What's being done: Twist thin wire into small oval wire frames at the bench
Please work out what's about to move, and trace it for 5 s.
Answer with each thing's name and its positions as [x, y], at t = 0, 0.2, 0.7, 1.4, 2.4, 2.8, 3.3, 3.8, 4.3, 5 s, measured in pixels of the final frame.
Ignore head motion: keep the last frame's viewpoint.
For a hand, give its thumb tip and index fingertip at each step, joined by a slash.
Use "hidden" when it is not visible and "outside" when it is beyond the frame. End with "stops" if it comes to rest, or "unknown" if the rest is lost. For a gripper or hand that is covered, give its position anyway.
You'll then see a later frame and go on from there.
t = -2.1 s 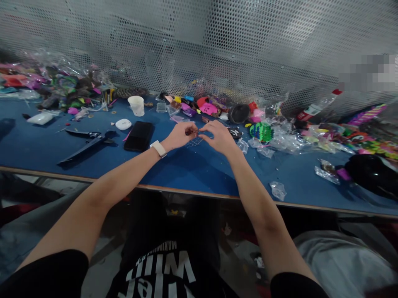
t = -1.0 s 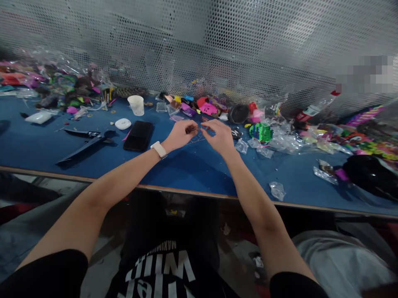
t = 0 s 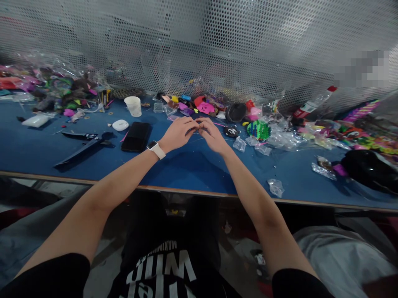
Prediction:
left hand: [194, 130]/[198, 131] [194, 130]/[198, 132] [193, 131]/[198, 132] [195, 129]/[199, 132] [192, 129]/[196, 131] [192, 128]/[195, 131] [192, 130]/[194, 132] [193, 129]/[194, 129] [192, 128]/[190, 130] [192, 122]/[190, 124]
right hand: [196, 131]/[198, 133] [198, 133]/[198, 132] [197, 132]/[196, 132] [199, 123]/[199, 130] [198, 128]/[195, 128] [198, 129]/[192, 129] [196, 129]/[196, 131] [205, 117]/[208, 120] [205, 118]/[208, 121] [200, 122]/[205, 124]

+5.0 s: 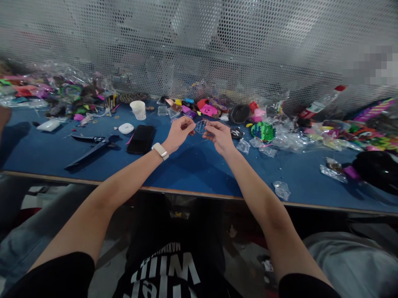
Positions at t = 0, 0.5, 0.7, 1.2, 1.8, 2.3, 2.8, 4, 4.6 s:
thin silver wire frame: [200, 127] [201, 131] [200, 132] [202, 130] [200, 129] [201, 130] [201, 131] [201, 135] [203, 138]
left hand: [195, 124]/[193, 127] [201, 127]/[196, 129] [201, 126]/[196, 128] [199, 125]/[200, 126] [196, 123]/[197, 123] [199, 124]/[199, 127] [198, 126]/[199, 127] [202, 134]/[200, 131] [200, 138]/[201, 134]
right hand: [202, 125]/[207, 126] [199, 127]/[201, 128] [198, 130]/[199, 128] [199, 127]/[200, 125] [198, 126]/[198, 125] [200, 128]/[198, 127] [200, 128]/[199, 128] [200, 132]/[198, 132] [199, 133]/[201, 132]

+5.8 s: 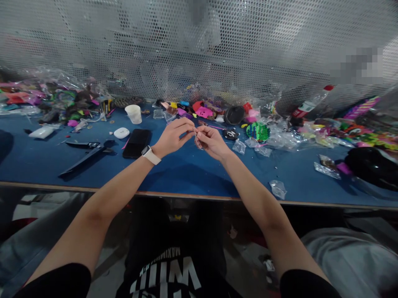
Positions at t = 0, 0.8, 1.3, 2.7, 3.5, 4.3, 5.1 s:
left hand: [195, 134]/[196, 133] [192, 135]/[195, 134] [193, 136]/[194, 133] [192, 140]/[193, 136] [192, 139]/[192, 137] [194, 141]/[193, 137] [194, 143]/[192, 139]

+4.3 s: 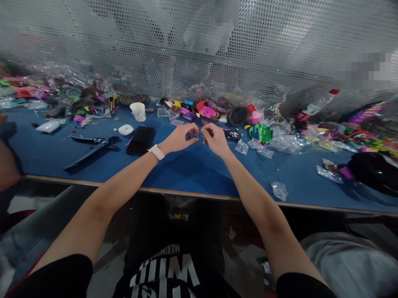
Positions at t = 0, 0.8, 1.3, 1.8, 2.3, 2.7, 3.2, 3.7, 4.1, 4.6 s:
right hand: [198, 127]/[202, 133] [197, 129]/[200, 134] [196, 129]/[200, 135] [199, 126]/[202, 133] [200, 125]/[202, 131] [202, 134]/[198, 133] stops

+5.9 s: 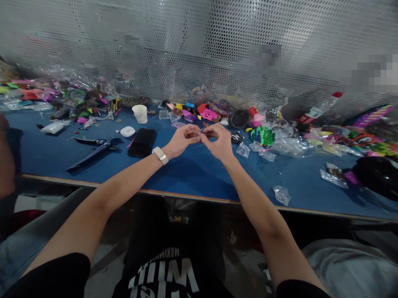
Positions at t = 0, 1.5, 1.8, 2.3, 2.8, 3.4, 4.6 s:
left hand: [204, 139]/[198, 132] [205, 138]/[201, 133] [205, 138]/[200, 133] [204, 139]/[200, 133] [200, 134]/[200, 131] [200, 132]/[200, 131] [197, 136]/[196, 138]

